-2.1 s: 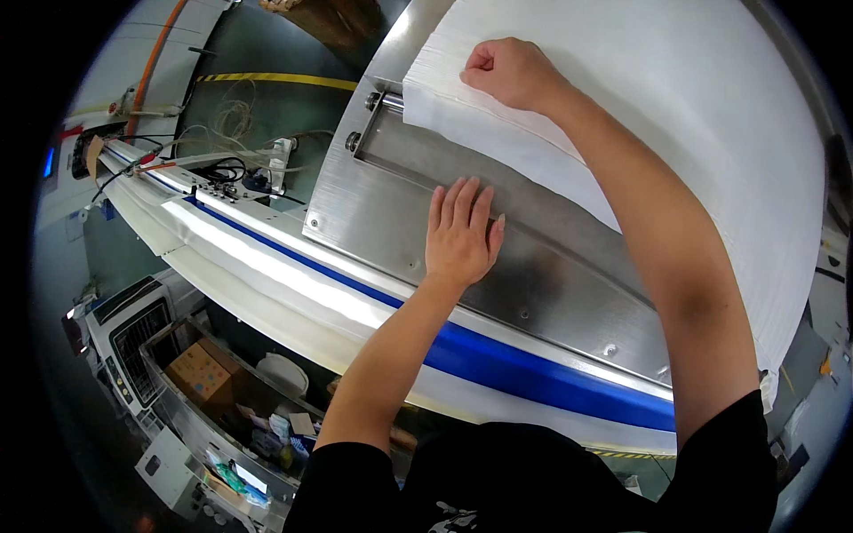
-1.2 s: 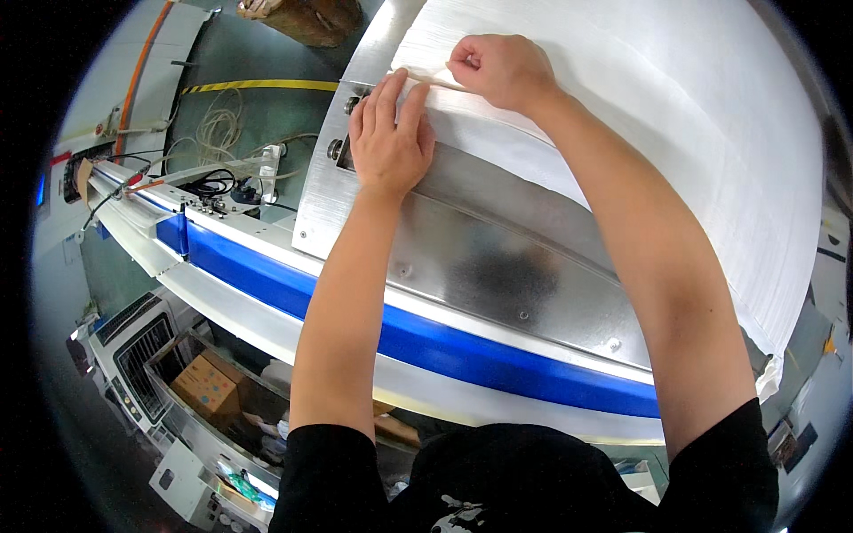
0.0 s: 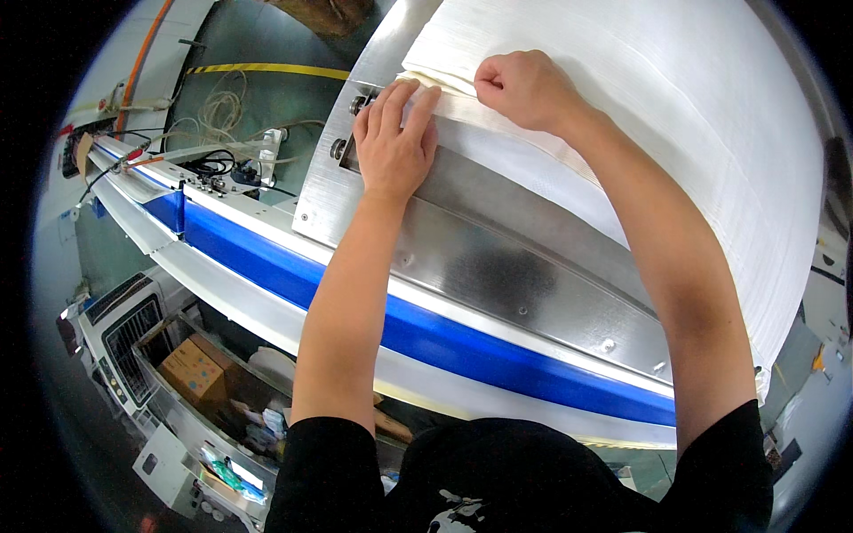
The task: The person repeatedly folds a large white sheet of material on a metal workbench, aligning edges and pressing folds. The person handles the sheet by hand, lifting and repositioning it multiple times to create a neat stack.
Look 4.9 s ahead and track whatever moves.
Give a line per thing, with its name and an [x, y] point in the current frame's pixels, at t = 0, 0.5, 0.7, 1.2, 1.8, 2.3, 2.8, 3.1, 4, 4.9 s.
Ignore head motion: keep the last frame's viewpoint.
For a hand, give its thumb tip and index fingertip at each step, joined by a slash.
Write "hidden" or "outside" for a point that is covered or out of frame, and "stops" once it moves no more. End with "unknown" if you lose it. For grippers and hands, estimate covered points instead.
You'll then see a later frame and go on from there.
folded white sheet bundle: [566, 157] [564, 164] [553, 164] [643, 236] [685, 291] [692, 298] [709, 317] [702, 346] [574, 395] [585, 384]
left hand: [427, 118]/[434, 93] [425, 131]/[430, 109] [421, 134]/[425, 109] [391, 132]/[408, 106] [348, 87]/[349, 85] [308, 89]/[309, 85] [306, 77]/[325, 69] [252, 137]/[273, 126] [268, 269]/[259, 264] [399, 278]/[385, 263]
right hand: [484, 86]/[486, 87] [487, 84]/[488, 83] [478, 97]/[484, 92] [584, 191]/[587, 189] [752, 333]/[740, 342] [752, 372]/[753, 364] [767, 390]/[770, 377] [761, 415]/[766, 403] [708, 439]/[707, 441] [671, 419]/[676, 403]

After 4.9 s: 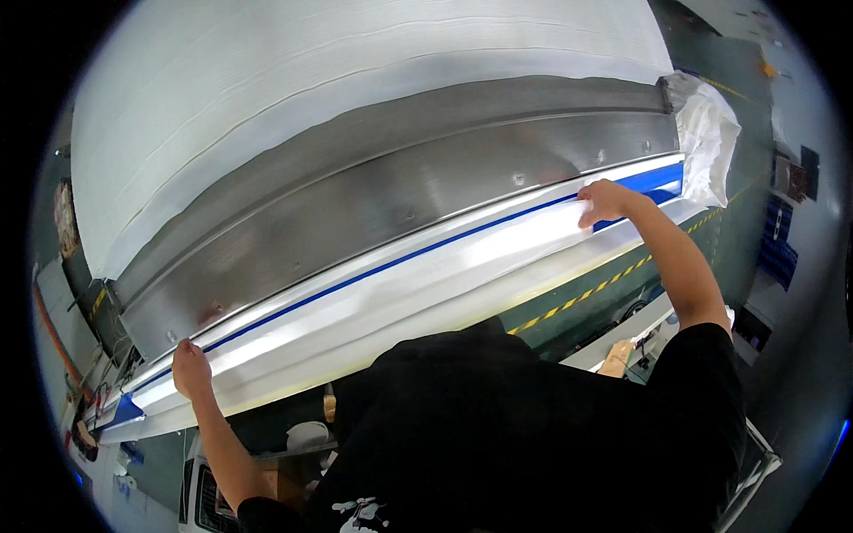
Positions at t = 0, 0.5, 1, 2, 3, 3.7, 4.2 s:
folded white sheet bundle: [407, 282] [271, 333] [271, 333] [271, 333] hidden hidden hidden
folded white sheet bundle: hidden hidden hidden [92, 281] [62, 298] outside outside
left hand: [190, 345]/[186, 342] [187, 302]/[170, 291] [176, 263]/[159, 259] [146, 267]/[127, 263] [125, 292]/[114, 269] [109, 281]/[110, 277] [107, 299]/[106, 293]
right hand: [587, 226]/[583, 202] [559, 209]/[567, 204] [225, 219]/[235, 209] [108, 227]/[110, 217] [165, 201]/[179, 187] [607, 51]/[615, 69] [656, 89]/[654, 84]

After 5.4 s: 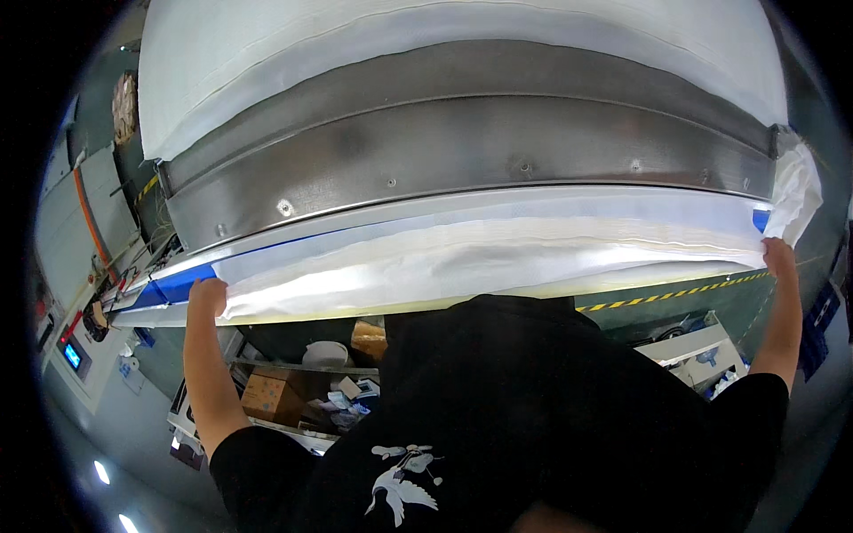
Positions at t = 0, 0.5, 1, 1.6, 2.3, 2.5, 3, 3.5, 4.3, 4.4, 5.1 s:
folded white sheet bundle: [493, 253] [442, 244] [569, 243] [431, 256] [190, 403] [190, 403] [190, 403] [190, 403] hidden hidden hidden
left hand: [217, 300]/[223, 293] [196, 286]/[194, 288] [273, 269]/[266, 258] [277, 265]/[272, 254] [296, 262]/[292, 254] stops
right hand: [768, 250]/[765, 242] [757, 252]/[756, 252] [715, 254]/[714, 235] [652, 250]/[654, 247] [647, 224]/[651, 236] [647, 222]/[651, 234] [647, 220]/[651, 230] [646, 219]/[650, 230] [645, 221]/[653, 233] [646, 221]/[653, 233] [643, 221]/[647, 229]

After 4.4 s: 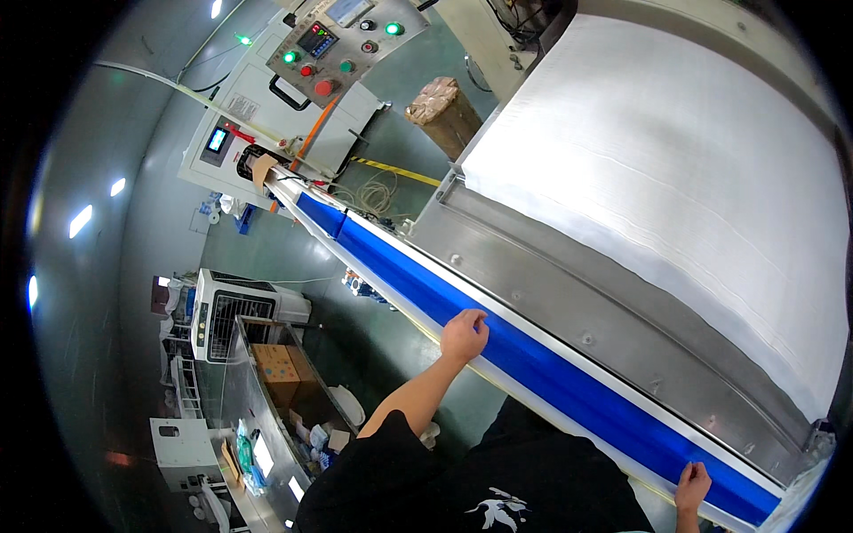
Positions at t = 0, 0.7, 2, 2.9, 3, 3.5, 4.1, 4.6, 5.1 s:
folded white sheet bundle: hidden hidden hidden [541, 195] [541, 195] [555, 209] [598, 248] [540, 201] [538, 197]
left hand: [481, 323]/[482, 316] [483, 325]/[485, 320] [505, 232]/[502, 218] [503, 230]/[502, 213] [492, 206]/[488, 186] [479, 185]/[479, 165] [478, 185]/[477, 167] [481, 187]/[481, 166] [484, 186]/[485, 166]
right hand: [692, 464]/[691, 476] [689, 465]/[688, 473] [516, 181]/[520, 182] [503, 160]/[507, 161] [505, 160]/[509, 161] [501, 164]/[506, 163] [495, 167]/[499, 169] [503, 160]/[507, 161] [505, 158]/[509, 159]

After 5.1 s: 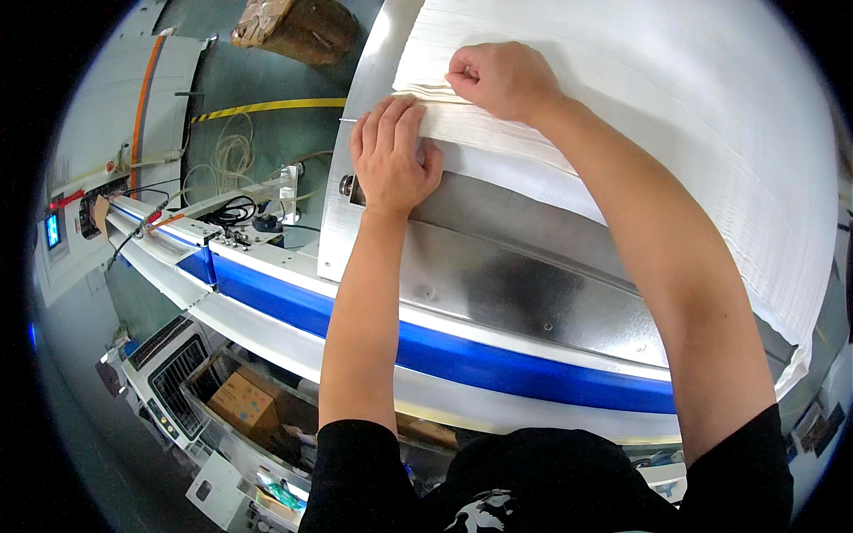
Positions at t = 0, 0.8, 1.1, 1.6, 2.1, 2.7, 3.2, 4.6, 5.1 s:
folded white sheet bundle: [546, 153] [550, 154] [548, 163] [608, 198] [678, 243] [721, 280] [720, 276] [701, 432] hidden
left hand: [426, 140]/[421, 103] [431, 144]/[425, 111] [430, 162]/[423, 134] [410, 171]/[419, 126] [399, 157]/[411, 118] [328, 148]/[327, 117] [331, 138]/[341, 118] [695, 488]/[729, 439] unknown
right hand: [457, 75]/[462, 72] [453, 76]/[463, 72] [455, 74]/[467, 71] [493, 155]/[497, 147] [764, 286]/[759, 290] [792, 338]/[792, 329] [800, 352]/[802, 338] [714, 453]/[718, 437] [764, 523]/[765, 519]

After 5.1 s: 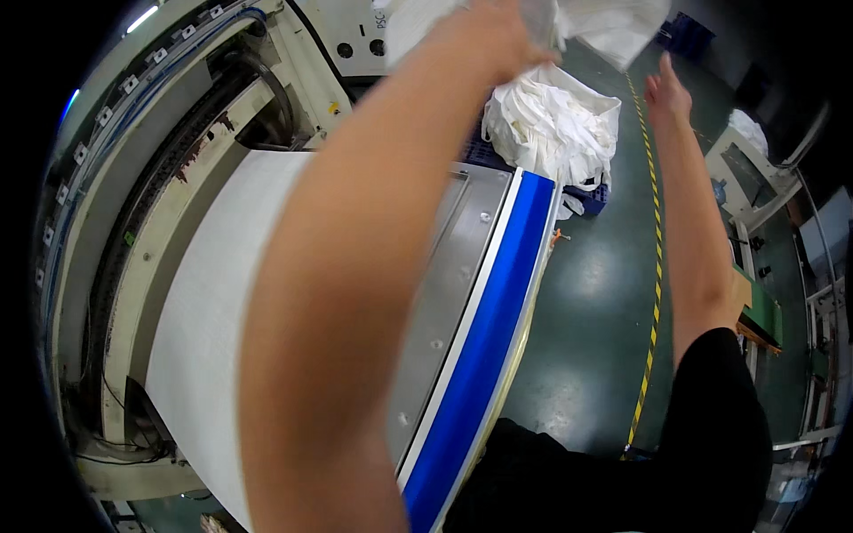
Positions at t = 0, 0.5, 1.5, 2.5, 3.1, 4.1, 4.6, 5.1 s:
folded white sheet bundle: [560, 24] [494, 124] hidden hidden hidden hidden hidden hidden
left hand: [538, 60]/[497, 38] [416, 443]/[413, 433] [324, 526]/[313, 526] [304, 530]/[290, 531] outside/[268, 529] outside/[273, 531] outside/[274, 530] outside
right hand: [644, 88]/[640, 89] [438, 382]/[438, 378] [267, 519]/[267, 514] [264, 514]/[264, 510] [262, 515]/[261, 509] [265, 514]/[263, 509] [266, 513]/[263, 509] [274, 520]/[274, 516]

